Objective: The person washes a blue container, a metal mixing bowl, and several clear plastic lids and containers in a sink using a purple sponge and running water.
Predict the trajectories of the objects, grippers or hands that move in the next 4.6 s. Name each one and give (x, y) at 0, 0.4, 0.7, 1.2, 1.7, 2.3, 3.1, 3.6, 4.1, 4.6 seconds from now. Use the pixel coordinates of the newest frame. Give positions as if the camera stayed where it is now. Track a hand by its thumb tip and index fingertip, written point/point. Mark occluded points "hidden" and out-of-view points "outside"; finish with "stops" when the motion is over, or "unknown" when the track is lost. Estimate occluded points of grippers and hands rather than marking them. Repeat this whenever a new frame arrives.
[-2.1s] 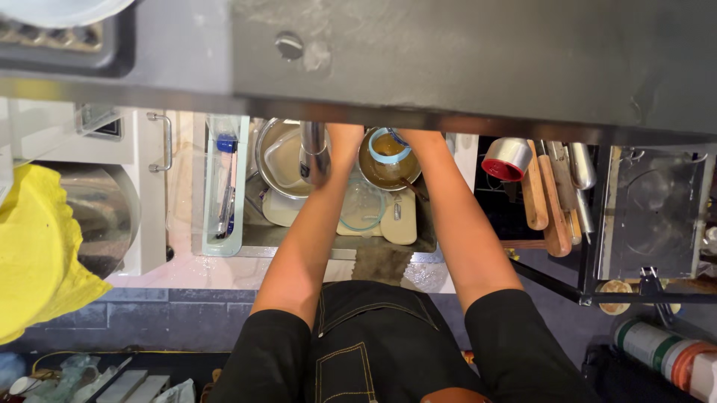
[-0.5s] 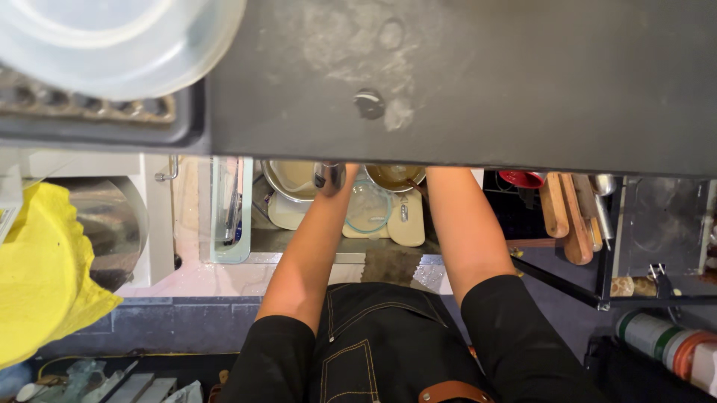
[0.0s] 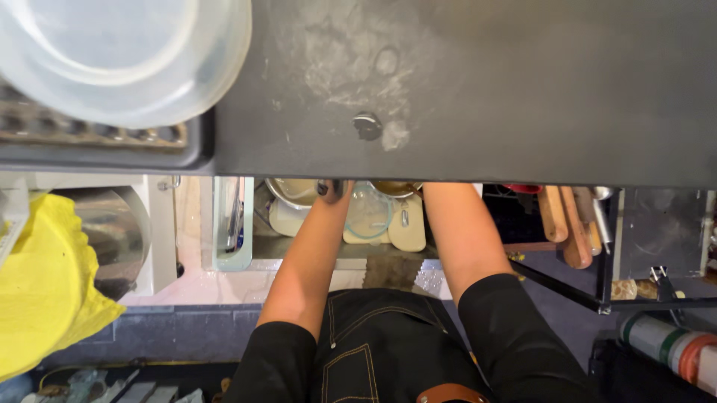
purple mesh sponge: hidden (367, 124) (353, 120) (349, 111) (349, 109) hidden hidden (329, 185) (319, 208) (324, 199)
left hand: (363, 117)/(354, 102) (363, 95)/(369, 86) (357, 97)/(353, 79) (358, 100)/(348, 74) (358, 99)/(345, 74) (357, 102)/(354, 87) (339, 118)/(336, 107) (326, 171)/(328, 155) (321, 216)/(314, 195) (325, 206)/(317, 184)

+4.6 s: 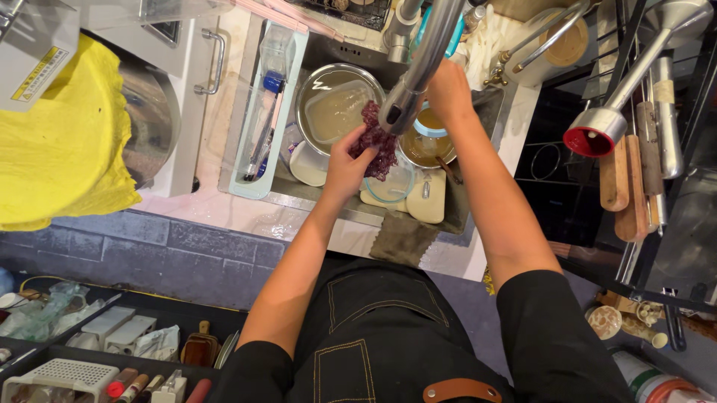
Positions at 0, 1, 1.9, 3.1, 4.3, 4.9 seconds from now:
purple mesh sponge: (375, 143) (412, 200) (443, 198) (424, 188) (398, 172) (435, 189)
left hand: (376, 149)/(370, 126) (415, 181)/(413, 158) (442, 190)/(443, 175) (421, 172)/(430, 163) (402, 173)/(403, 152) (306, 136)/(287, 110)
right hand: (423, 71)/(415, 59) (421, 183)/(408, 170) (440, 191)/(435, 193) (435, 177)/(418, 159) (398, 172)/(395, 154) (458, 175)/(438, 171)

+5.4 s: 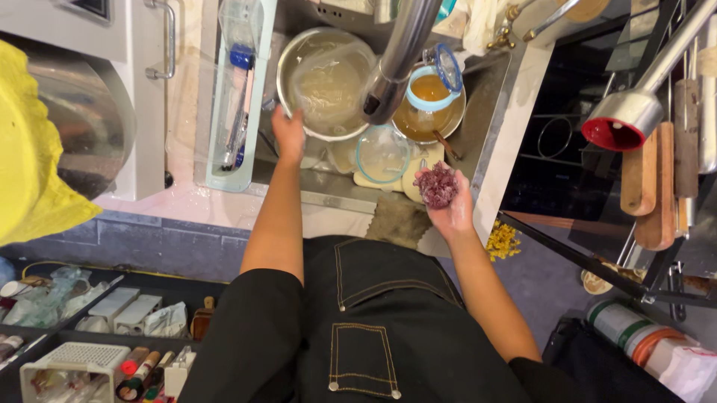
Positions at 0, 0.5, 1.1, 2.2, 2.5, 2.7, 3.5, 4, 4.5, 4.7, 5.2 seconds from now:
purple mesh sponge: (437, 186) (435, 191) (436, 201) (386, 165) (393, 166) (408, 168) (426, 145) (441, 126) (461, 150) (394, 171) (441, 178)
metal mixing bowl: (327, 84) (310, 91) (357, 90) (421, 165) (399, 153) (405, 159) (402, 147) (400, 166) (396, 145) (414, 154) (405, 149)
clear rectangular plastic container: (332, 83) (341, 84) hidden (332, 107) stops
left hand: (300, 100)/(293, 93) (317, 102)/(311, 100) (358, 133)/(360, 136) (376, 171)/(374, 146) (352, 162)/(354, 140) (372, 171)/(362, 138) (366, 155)/(366, 136) (373, 183)/(383, 157) (355, 154)/(359, 143) (373, 149)/(376, 141) (358, 152)/(352, 137)
right hand: (459, 171)/(439, 164) (456, 177)/(438, 172) (445, 197)/(440, 179) (395, 154)/(391, 143) (400, 177)/(401, 158) (401, 167)/(403, 153) (366, 177)/(363, 162) (429, 129)/(436, 102) (451, 146)/(468, 126) (395, 177)/(405, 150) (368, 192)/(370, 195)

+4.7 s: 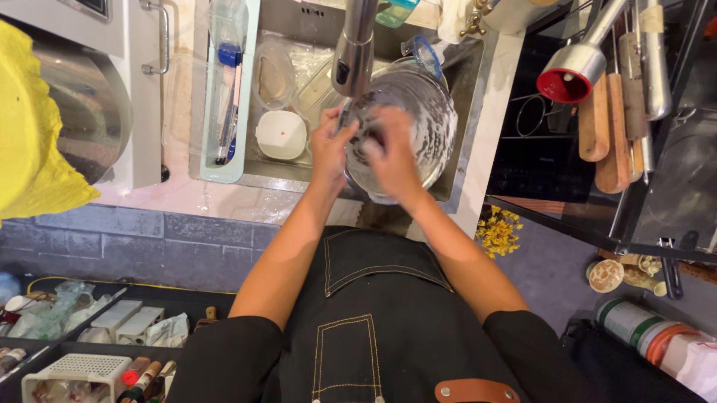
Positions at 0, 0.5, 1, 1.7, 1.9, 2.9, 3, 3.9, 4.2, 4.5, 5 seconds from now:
purple mesh sponge: (373, 139) (415, 139) (469, 138) (477, 157) (483, 168) (492, 168) (489, 170) (459, 155) (450, 151) (469, 144) (459, 139)
metal mixing bowl: (398, 134) (389, 130) (406, 146) (414, 194) (420, 189) (421, 204) (422, 202) (417, 159) (399, 123) (417, 115) (407, 109)
clear rectangular plastic container: (319, 90) (319, 90) (319, 90) (319, 90) (319, 90) (319, 90) (319, 90) (319, 90) (319, 90) (319, 90) (306, 112)
left hand: (354, 121)/(356, 115) (340, 126)/(335, 113) (384, 152)/(377, 132) (405, 191)/(408, 177) (409, 199)/(414, 187) (408, 198)/(409, 190) (413, 201)/(414, 194) (394, 170)/(398, 160) (350, 133)/(335, 125) (329, 105)/(324, 103) (282, 109)/(284, 115)
right hand: (375, 146)/(382, 117) (352, 166)/(355, 170) (493, 117)/(478, 111) (484, 148)/(460, 130) (495, 167)/(474, 146) (491, 149)/(461, 126) (485, 156)/(456, 135) (442, 151)/(424, 146) (436, 149)/(458, 130) (445, 148)/(471, 124) (433, 147)/(452, 125)

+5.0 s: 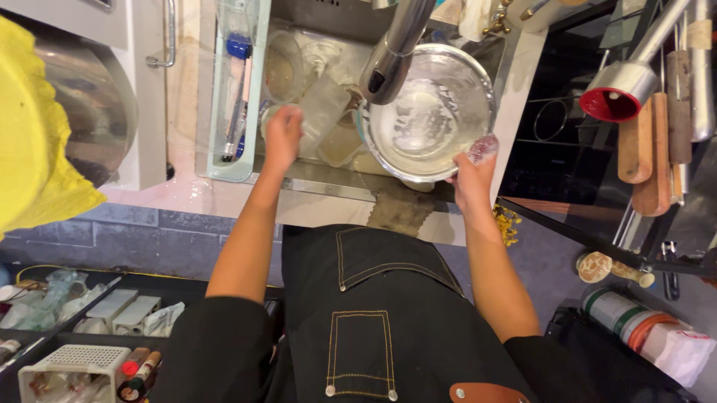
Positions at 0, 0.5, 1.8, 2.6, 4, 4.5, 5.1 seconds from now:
purple mesh sponge: (483, 149) (404, 111) (412, 111) hidden hidden (399, 93) (410, 135)
metal mixing bowl: (428, 113) (350, 82) (319, 74) stops
clear rectangular plastic container: (320, 112) (291, 134) (368, 165) (408, 52) (344, 132) (354, 144) (387, 165)
left hand: (300, 111)/(301, 118) (277, 174)/(280, 177) (345, 153)/(369, 129) (376, 46)/(398, 38) (294, 142)/(325, 110) (314, 139)/(335, 112) (370, 178)/(371, 136)
right hand: (455, 156)/(475, 134) (385, 119)/(402, 104) (392, 102)/(404, 86) outside (417, 38)/(414, 31) (395, 108)/(388, 69) (381, 168)/(380, 140)

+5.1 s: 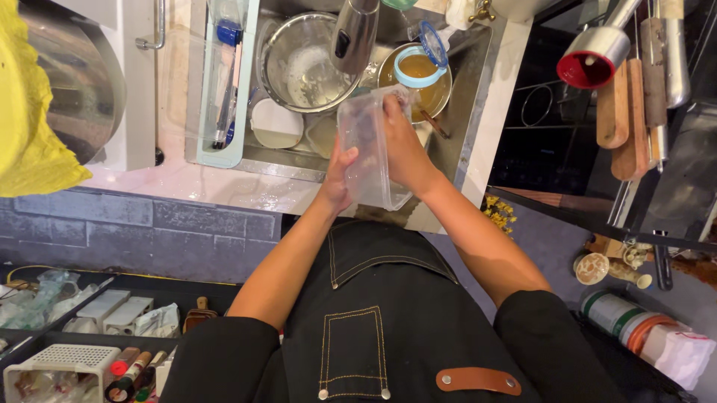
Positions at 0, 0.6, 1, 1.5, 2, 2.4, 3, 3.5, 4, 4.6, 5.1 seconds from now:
purple mesh sponge: (394, 110) (382, 152) (394, 122) (403, 125) (380, 166) (387, 127) (373, 173) (366, 186) (386, 130) (392, 141) (389, 158)
clear rectangular plastic container: (375, 149) (370, 140) (377, 152) (387, 157) (378, 146) (381, 154) (378, 148) (382, 150) (369, 138) (401, 164) (380, 149)
left hand: (354, 152)/(357, 114) (340, 141)/(362, 111) (352, 168)/(368, 125) (356, 170)/(376, 130) (336, 141)/(373, 143) (348, 164)/(372, 139) (337, 147)/(379, 150) (354, 146)/(376, 134) (328, 135)/(368, 129) (370, 180)/(387, 129) (350, 151)/(377, 137)
right hand: (366, 144)/(364, 114) (378, 157)/(376, 150) (380, 147)/(380, 114) (386, 128)/(391, 101) (374, 143)/(366, 145) (384, 145)/(382, 132) (359, 183)/(351, 177) (360, 181)/(350, 170) (394, 141)/(388, 120) (411, 154)/(386, 122) (391, 189)/(382, 175)

